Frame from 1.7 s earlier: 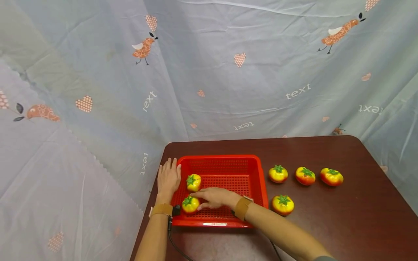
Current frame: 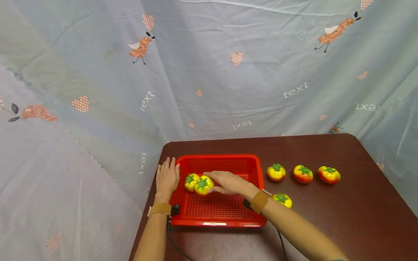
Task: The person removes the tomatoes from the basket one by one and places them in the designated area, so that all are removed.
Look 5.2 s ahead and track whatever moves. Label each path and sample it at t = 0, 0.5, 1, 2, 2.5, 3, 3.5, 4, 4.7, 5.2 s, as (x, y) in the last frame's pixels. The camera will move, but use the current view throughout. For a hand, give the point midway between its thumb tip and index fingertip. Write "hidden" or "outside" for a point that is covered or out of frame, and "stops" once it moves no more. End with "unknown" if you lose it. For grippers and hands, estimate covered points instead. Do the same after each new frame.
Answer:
yellow-red tomato: (204, 186) (219, 169) (247, 151) (303, 165) (310, 188) (310, 197) stops
right hand: (197, 182) (213, 165) (242, 149) (298, 165) (304, 186) (304, 195) (305, 197) (306, 197) (301, 174) (269, 144)

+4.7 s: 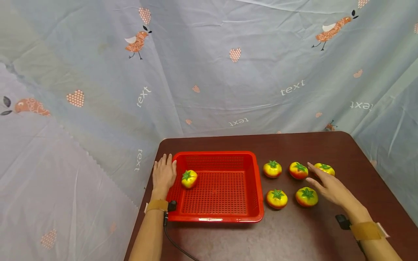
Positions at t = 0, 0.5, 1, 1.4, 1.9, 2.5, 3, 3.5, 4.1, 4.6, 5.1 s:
yellow-red tomato: (189, 179) (189, 179) (189, 179) (189, 179) (189, 179) (189, 179) (188, 179) (188, 179) (189, 173) (198, 160) (228, 145)
right hand: (296, 171) (266, 141) (243, 138) (219, 142) (200, 152) (181, 170) (179, 176) (180, 176) (181, 169) (190, 157) (220, 143)

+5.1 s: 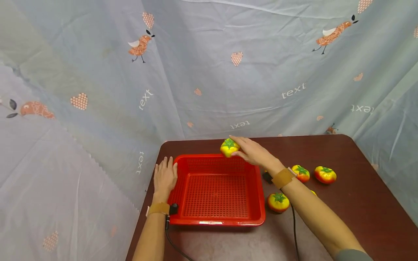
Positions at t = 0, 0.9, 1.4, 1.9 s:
yellow-red tomato: (230, 148) (309, 144) (336, 174) (337, 201)
right hand: (222, 145) (301, 143) (329, 169) (330, 196)

